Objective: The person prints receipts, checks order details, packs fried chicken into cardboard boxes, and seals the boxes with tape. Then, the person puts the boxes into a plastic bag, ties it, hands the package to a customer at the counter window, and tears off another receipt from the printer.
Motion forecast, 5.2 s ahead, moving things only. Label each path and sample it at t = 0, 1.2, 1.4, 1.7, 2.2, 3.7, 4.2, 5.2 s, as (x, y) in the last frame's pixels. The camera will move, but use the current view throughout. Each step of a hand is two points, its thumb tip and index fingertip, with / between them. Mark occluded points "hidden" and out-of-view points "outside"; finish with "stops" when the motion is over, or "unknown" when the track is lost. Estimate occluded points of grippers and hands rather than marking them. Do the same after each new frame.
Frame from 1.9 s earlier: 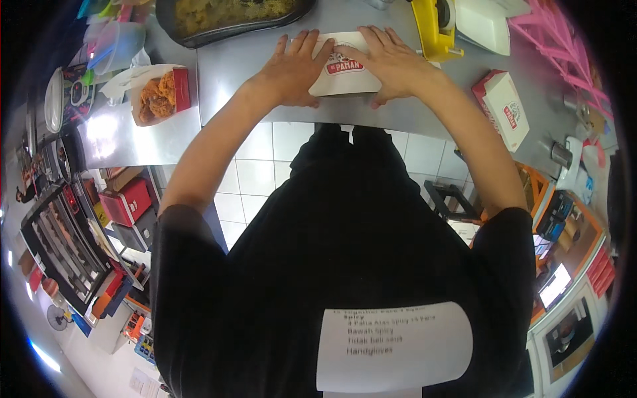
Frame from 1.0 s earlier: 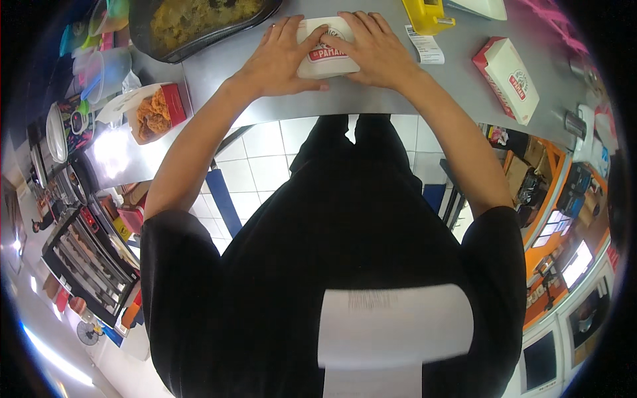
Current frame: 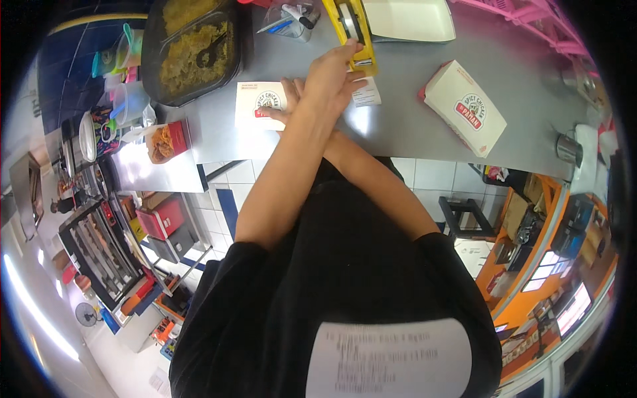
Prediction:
white and red cardboard chicken box: (271, 105) (276, 106) (300, 112) (469, 99) (478, 110) stops
white and red cardboard chicken box: (166, 141) (166, 141) (166, 149) (165, 141) (221, 122) (272, 119) (270, 122) (263, 131)
left hand: (352, 46)/(361, 55) (245, 134)/(240, 132) (184, 139)/(168, 142) (178, 136)/(172, 140) (221, 128)/(219, 128) (222, 133)/(237, 123) (243, 127)/(238, 102) (351, 44)/(357, 54)
right hand: (270, 125)/(271, 95) (280, 129)/(267, 92) (308, 144)/(312, 95) (467, 130)/(489, 89) (313, 123)/(317, 115) (309, 118)/(301, 103) (289, 122)/(270, 92) (261, 142)/(273, 112)

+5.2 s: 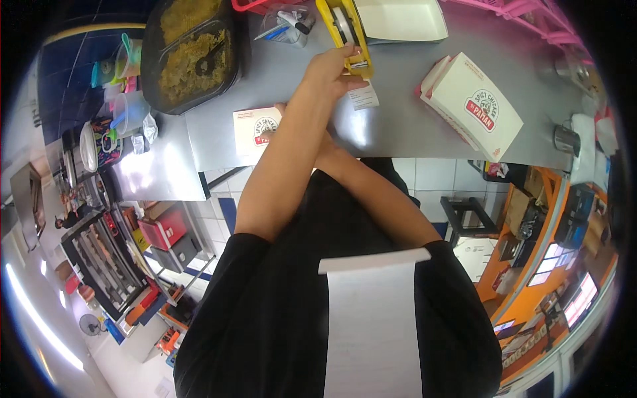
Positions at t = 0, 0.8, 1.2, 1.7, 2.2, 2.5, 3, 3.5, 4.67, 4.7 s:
white and red cardboard chicken box: (267, 132) (257, 136) (258, 134) (261, 124) (266, 125) (262, 120) (284, 115) stops
long printed order receipt: (373, 323) (373, 323) (373, 323) (306, 330) (300, 107) (292, 106) (288, 98) (287, 93) (287, 106) (290, 108)
left hand: (354, 47)/(360, 57) (271, 142)/(282, 149) (276, 146)/(271, 149) (278, 117)/(260, 99) (277, 121)/(263, 107) (260, 109)/(241, 98) (358, 58)/(363, 63) (314, 88)/(311, 79) (360, 83)/(360, 79) (363, 87)/(363, 82)
right hand: (266, 142)/(277, 113) (290, 148)/(268, 121) (294, 151)/(274, 120) (242, 300)/(229, 279) (291, 99)/(305, 89) (281, 103)/(298, 73) (284, 99)/(283, 79) (294, 103)/(294, 82) (294, 112)/(288, 101) (296, 111)/(290, 100)

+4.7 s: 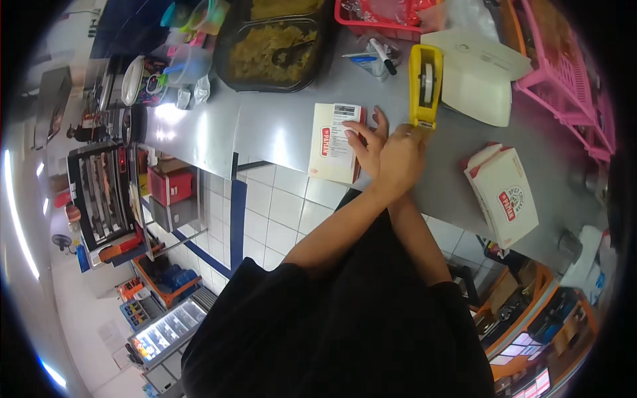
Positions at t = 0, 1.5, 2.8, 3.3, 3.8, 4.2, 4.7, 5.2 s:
white and red cardboard chicken box: (336, 142) (508, 195) hidden hidden (571, 193) stops
long printed order receipt: (343, 132) (490, 152) hidden hidden hidden hidden hidden hidden
clear plastic bag: hidden hidden hidden (579, 223) (574, 224) (577, 232) (593, 224) hidden
left hand: (415, 140)/(416, 135) (483, 198)/(476, 192) (602, 249)/(600, 245) (574, 215)/(575, 205) (573, 216)/(577, 210) (580, 223)/(579, 219) unknown
right hand: (347, 137)/(346, 125) (521, 191)/(515, 160) (560, 327)/(559, 311) (537, 356)/(540, 342) (534, 350)/(537, 336) (542, 352)/(544, 344) (535, 358)/(539, 369) (534, 355)/(540, 366)

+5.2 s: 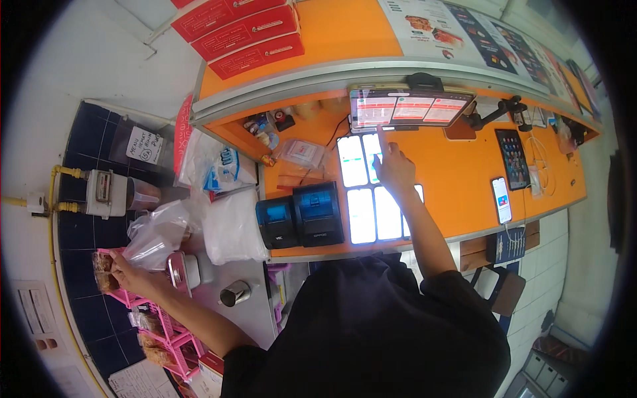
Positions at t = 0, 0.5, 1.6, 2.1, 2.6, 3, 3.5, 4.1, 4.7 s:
clear plastic bag: (161, 235) (243, 270) (307, 234) (334, 264) (314, 219) (330, 209) (318, 224) (316, 236) (248, 279)
left hand: (110, 253)/(118, 249) (216, 254)/(212, 263) (291, 244)/(290, 232) (333, 259)/(333, 247) (282, 207)/(277, 210) (306, 229)/(302, 242) (267, 244)/(260, 260) (294, 251)/(282, 227) (203, 272)/(193, 256)
right hand: (378, 158)/(381, 128) (332, 221)/(333, 193) (306, 282)/(292, 259) (341, 262)/(331, 249) (333, 229)/(322, 227) (311, 234)/(304, 230) (343, 242)/(338, 227) (323, 255)/(314, 248) (389, 238)/(393, 216)

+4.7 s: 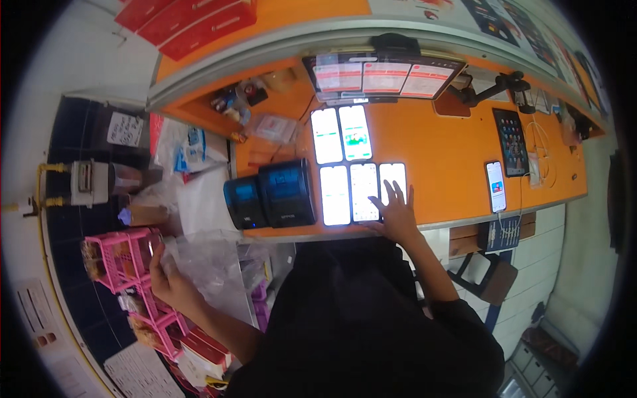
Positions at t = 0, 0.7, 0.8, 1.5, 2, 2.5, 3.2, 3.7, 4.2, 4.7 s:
white and red cardboard chicken box: (199, 362) (199, 362) (199, 362) (199, 362) (199, 362) (199, 362) (199, 362) (199, 362) (199, 362) (199, 315)
long printed order receipt: hidden hidden hidden (196, 352) (196, 352) (196, 352) (196, 352) (196, 352) (196, 352) (188, 309)
clear plastic bag: (209, 267) (266, 257) (268, 258) (260, 359) (273, 350) (268, 318) (256, 304) outside (339, 361) (332, 369)
left hand: (166, 261)/(158, 245) (244, 268)/(237, 269) (243, 298)/(231, 289) (262, 375)/(240, 370) (271, 355)/(244, 360) (237, 340)/(228, 330) (248, 344)/(250, 330) outside (352, 367)/(343, 372) (335, 383)/(334, 382)
right hand: (366, 222)/(372, 198) (284, 225)/(268, 201) (289, 194)/(275, 179) (239, 326)/(237, 320) (259, 335)/(254, 332) (279, 271)/(272, 259) (246, 305)/(244, 299) outside (253, 389)/(242, 384) (192, 324)/(178, 296)

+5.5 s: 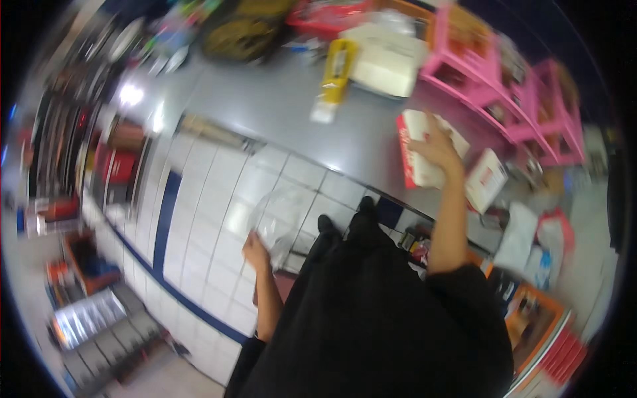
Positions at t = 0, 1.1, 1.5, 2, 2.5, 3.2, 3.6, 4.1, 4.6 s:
white and red cardboard chicken box: (430, 148) (384, 126) (384, 126) (384, 126) (384, 126) (384, 126) hidden hidden hidden
white and red cardboard chicken box: (486, 181) (486, 181) (486, 181) (486, 181) (486, 181) (482, 178) (433, 190) (389, 116) (393, 128)
white and red cardboard chicken box: (435, 164) (435, 164) (444, 157) (390, 156) (390, 140) (380, 150) stops
long printed order receipt: (492, 179) (492, 179) (492, 179) (492, 179) (492, 179) (496, 177) (467, 150) (403, 105) (407, 120)
clear plastic bag: (279, 221) (384, 143) (387, 143) (371, 141) (385, 144) (396, 135) (392, 130) (374, 143) (372, 137)
left hand: (253, 232)/(252, 231) (348, 155)/(357, 157) (356, 157)/(365, 165) (356, 170)/(357, 170) (378, 194)/(379, 193) (347, 161)/(356, 166) (363, 169)/(369, 174) (385, 182)/(389, 185) (396, 155)/(401, 179)
right hand: (407, 148)/(423, 112) (428, 141)/(430, 141) (441, 145)/(465, 132) (387, 131)/(391, 125) (391, 112)/(431, 98) (471, 166)/(499, 168) (431, 213)/(425, 151) (386, 103)/(421, 89) (413, 96)/(413, 92)

